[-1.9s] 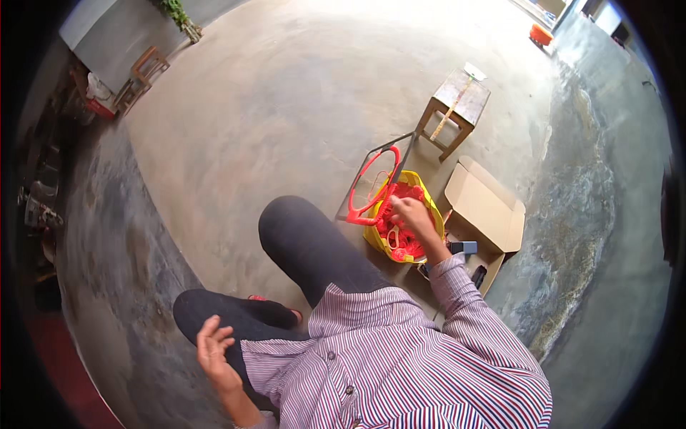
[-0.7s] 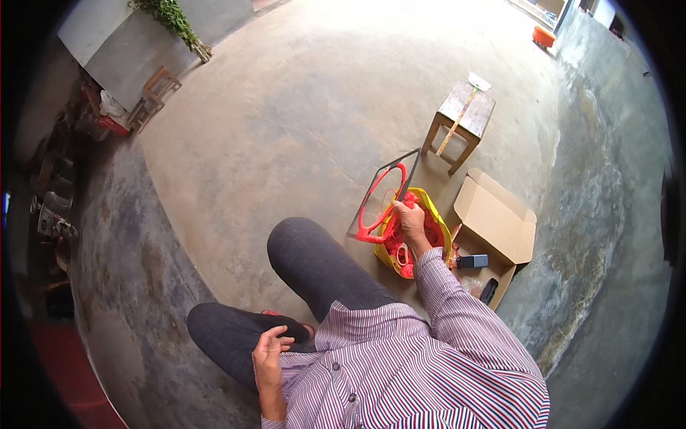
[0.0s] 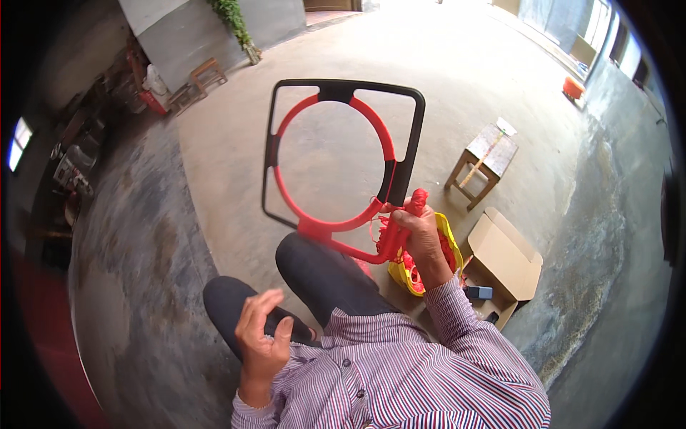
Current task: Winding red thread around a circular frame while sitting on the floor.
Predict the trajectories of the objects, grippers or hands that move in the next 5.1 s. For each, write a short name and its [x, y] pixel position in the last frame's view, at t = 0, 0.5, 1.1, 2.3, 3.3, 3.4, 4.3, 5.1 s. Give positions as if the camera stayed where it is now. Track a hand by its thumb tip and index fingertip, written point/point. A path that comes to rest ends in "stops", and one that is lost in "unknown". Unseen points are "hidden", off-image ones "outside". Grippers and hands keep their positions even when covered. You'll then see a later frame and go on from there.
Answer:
black square frame with red-wrapped ring: [334, 163] [250, 313] [252, 334] [254, 330] stops
bundle of red thread: [405, 220] [351, 300] [353, 301] [283, 334] [424, 259] [460, 237] [387, 279] [341, 321]
left hand: [292, 315]/[279, 297] [304, 321]/[311, 324] [298, 332]/[311, 334] [290, 332]/[280, 309] [297, 316]/[304, 311] [295, 316]/[301, 307] [306, 323]/[310, 321] [290, 308]/[306, 306]
right hand: [396, 213]/[393, 202] [336, 296]/[331, 291] [343, 301]/[337, 296] [299, 322]/[275, 316] [438, 228]/[407, 212] [465, 197]/[443, 190] [379, 272]/[380, 267] [333, 323]/[307, 302]

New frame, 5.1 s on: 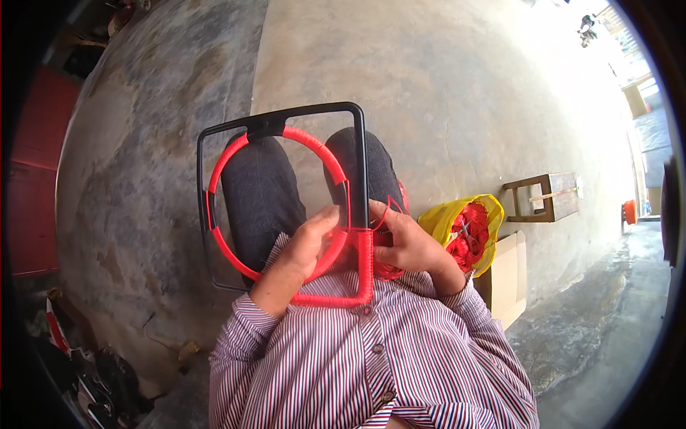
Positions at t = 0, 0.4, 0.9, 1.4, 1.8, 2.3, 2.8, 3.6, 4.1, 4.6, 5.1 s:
bundle of red thread: [384, 252] [321, 235] [409, 247] [409, 240] [421, 233] [395, 246] [394, 248] [460, 213] [348, 191] [403, 205] [503, 224]
left hand: [335, 206]/[352, 212] [309, 227]/[315, 207] [312, 212]/[325, 206] [332, 230]/[350, 208] [332, 222]/[348, 224] [333, 233]/[338, 243] [340, 231]/[339, 240] [332, 217]/[344, 219] [324, 223]/[326, 200] [331, 220]/[344, 213] [336, 228]/[343, 206]
right hand: [371, 249]/[360, 210] [342, 235]/[334, 196] [416, 239]/[425, 235] [396, 241]/[385, 219] [417, 204]/[413, 213] [369, 230]/[378, 235] [370, 237]/[376, 238] [458, 199]/[461, 185] [377, 203]/[385, 182] [421, 215]/[416, 201] [496, 206]/[494, 191]

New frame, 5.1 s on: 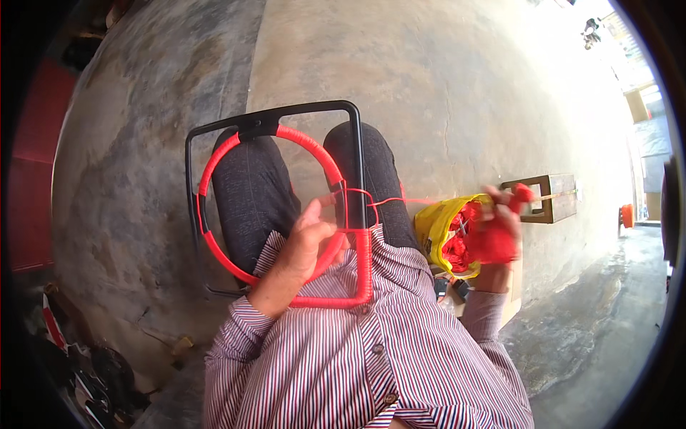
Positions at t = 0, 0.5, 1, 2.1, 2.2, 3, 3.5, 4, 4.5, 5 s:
bundle of red thread: [502, 225] [390, 232] [440, 252] [377, 248] [377, 246] [482, 218] [396, 236] [410, 225] [394, 247] [393, 246]
left hand: [332, 227]/[340, 204] [331, 224]/[338, 197] [341, 235]/[340, 210] [324, 203]/[342, 202] [320, 203]/[331, 201] [323, 207]/[330, 192] [331, 222]/[346, 210] [331, 223]/[346, 225] [336, 236]/[350, 232] [337, 232]/[360, 225]
right hand: [496, 206]/[494, 191] [371, 226]/[375, 216] [422, 250]/[425, 239] [372, 246]/[359, 203] [374, 232]/[366, 187] [510, 187]/[503, 189] [383, 247]/[372, 222] [411, 198]/[413, 213] [373, 241]/[381, 244] [375, 234]/[380, 242]

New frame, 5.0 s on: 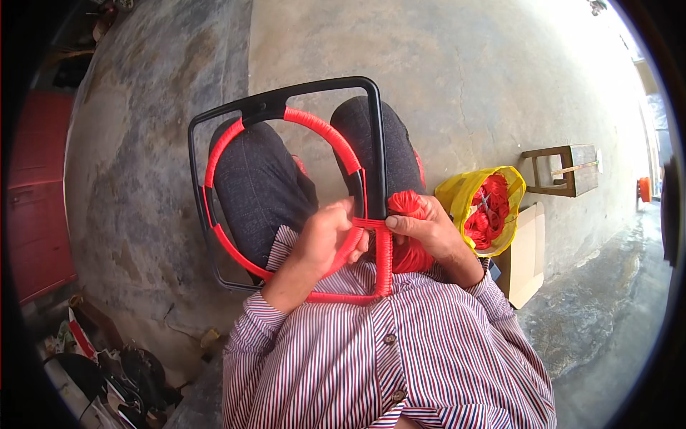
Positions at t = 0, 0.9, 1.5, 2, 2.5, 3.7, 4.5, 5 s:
bundle of red thread: [408, 231] [403, 231] [403, 233] [399, 233] [398, 233] [490, 180] [327, 179] [532, 255]
left hand: [347, 218]/[373, 209] [348, 223]/[367, 222] [349, 222]/[366, 221] [357, 241]/[358, 228] [355, 240]/[350, 231] [347, 213]/[354, 220] [344, 219]/[350, 191] [343, 208]/[351, 194]
right hand: [388, 219]/[395, 226] [378, 218]/[387, 223] [376, 223]/[380, 223] [373, 226]/[383, 228] [373, 227]/[383, 229] [496, 162]/[494, 152] [377, 222]/[382, 201] [552, 220]/[534, 211]

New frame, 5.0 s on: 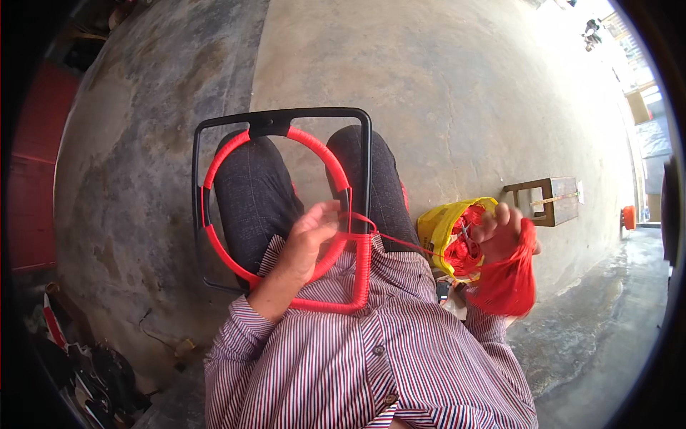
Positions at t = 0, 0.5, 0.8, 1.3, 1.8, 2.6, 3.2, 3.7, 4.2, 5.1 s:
bundle of red thread: [512, 270] [419, 235] [466, 223] [462, 247] [338, 221] [504, 226] [438, 227] [445, 251] [423, 187] [407, 203]
left hand: [336, 224]/[344, 211] [343, 238]/[343, 233] [341, 233]/[343, 217] [322, 211]/[342, 206] [309, 207]/[320, 202] [304, 204]/[324, 197] [329, 236]/[345, 209] [332, 231]/[338, 230] [329, 219]/[342, 215] [334, 225]/[345, 215]
right hand: [531, 238]/[514, 230] [398, 234]/[401, 222] [462, 212]/[464, 202] [467, 256]/[455, 236] [379, 218]/[386, 169] [527, 205]/[518, 205] [422, 219]/[425, 221] [431, 249]/[439, 253] [415, 202]/[425, 184] [432, 211]/[428, 191]

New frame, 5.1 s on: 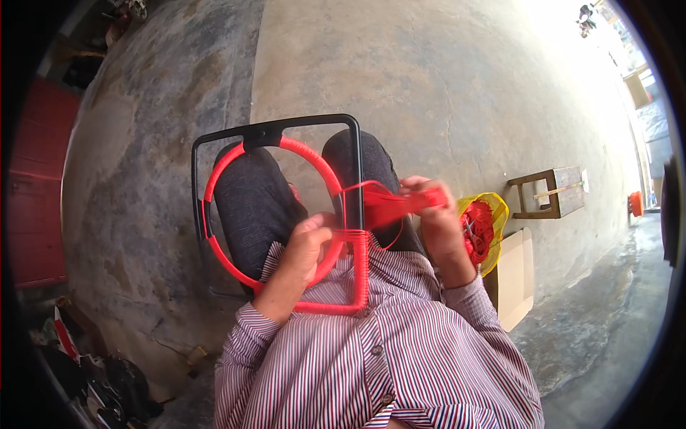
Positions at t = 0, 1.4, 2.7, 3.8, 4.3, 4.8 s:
bundle of red thread: [402, 204] [393, 240] [377, 251] [443, 224] [406, 244] [422, 255]
left hand: [332, 229]/[343, 219] [335, 238]/[344, 219] [315, 209]/[336, 206] [316, 216]/[321, 210] [330, 230]/[346, 212] [329, 231]/[335, 235]
right hand: [428, 211]/[423, 190] [375, 236]/[382, 231] [378, 262]/[361, 228] [470, 202]/[463, 209] [398, 225]/[400, 221] [407, 241]/[415, 251]

